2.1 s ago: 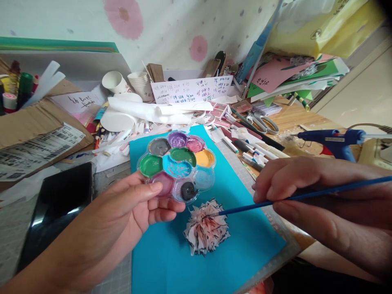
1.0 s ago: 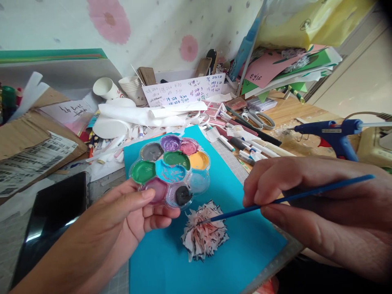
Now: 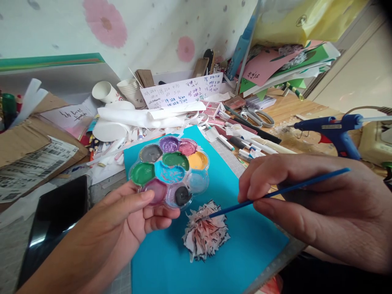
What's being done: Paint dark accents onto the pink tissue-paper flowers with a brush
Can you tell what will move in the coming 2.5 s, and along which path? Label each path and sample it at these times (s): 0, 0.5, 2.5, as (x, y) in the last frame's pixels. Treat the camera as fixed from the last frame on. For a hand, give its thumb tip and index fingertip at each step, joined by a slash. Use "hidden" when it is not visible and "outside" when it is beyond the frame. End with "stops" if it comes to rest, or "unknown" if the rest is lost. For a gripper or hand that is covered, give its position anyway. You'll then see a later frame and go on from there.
flower-shaped paint palette: (170, 170) (170, 170) (161, 170)
thin blue paintbrush: (274, 194) (278, 190) (301, 158)
left hand: (167, 193)/(153, 191) (167, 191)/(154, 191) (157, 187)/(155, 188)
right hand: (251, 202)/(254, 203) (250, 199)/(254, 201) (337, 146)/(320, 143)

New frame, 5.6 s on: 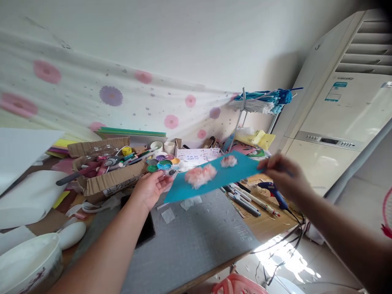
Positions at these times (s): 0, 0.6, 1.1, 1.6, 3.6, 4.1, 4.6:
flower-shaped paint palette: (163, 164) (192, 178) (192, 186) (200, 189) (185, 190) (189, 189) (188, 191)
thin blue paintbrush: (269, 160) (246, 209) (255, 183) (242, 186) (249, 189) (247, 196) (249, 197)
blue paper sheet with pink tissue flowers: (209, 175) (206, 205) (204, 209) stops
left hand: (162, 166)/(164, 166) (189, 185)/(188, 186) (192, 195)/(184, 195) (201, 196)/(194, 198) (182, 197)/(178, 191) stops
right hand: (261, 167)/(268, 167) (245, 222)/(251, 226) (257, 196)/(250, 192) (248, 185)/(239, 187) (246, 192)/(242, 190) (244, 199)/(239, 197) (243, 199)/(239, 197)

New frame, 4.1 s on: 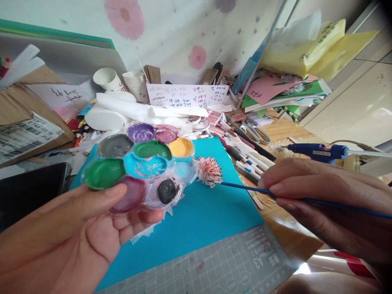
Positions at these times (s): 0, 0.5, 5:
thin blue paintbrush: (302, 199) (306, 201) (299, 179)
right hand: (282, 199)/(271, 199) (279, 196)/(271, 198) (284, 178)/(282, 183)

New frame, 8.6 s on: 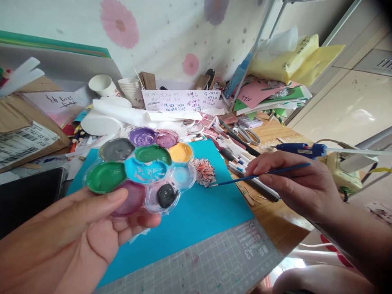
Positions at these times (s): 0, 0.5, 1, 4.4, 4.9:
thin blue paintbrush: (260, 176) (261, 174) (260, 174) (270, 167) (270, 165)
right hand: (259, 176)/(258, 178) (258, 175)/(257, 178) (258, 175)/(256, 176) (273, 166)/(271, 165) (274, 163)/(272, 163)

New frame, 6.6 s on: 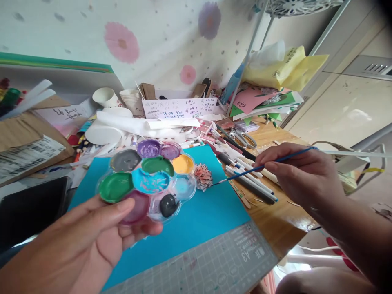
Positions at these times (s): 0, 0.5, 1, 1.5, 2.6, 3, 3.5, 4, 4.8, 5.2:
thin blue paintbrush: (263, 167) (261, 166) (265, 179) (256, 198) (257, 198) (254, 198) (252, 201) (252, 205) (248, 203) (291, 183)
right hand: (263, 164)/(263, 164) (261, 164)/(261, 163) (261, 180)/(260, 179) (248, 197)/(236, 202) (250, 199)/(239, 205) (246, 198)/(233, 203) (245, 197)/(233, 207) (243, 201)/(233, 210) (240, 201)/(230, 210) (276, 186)/(273, 189)

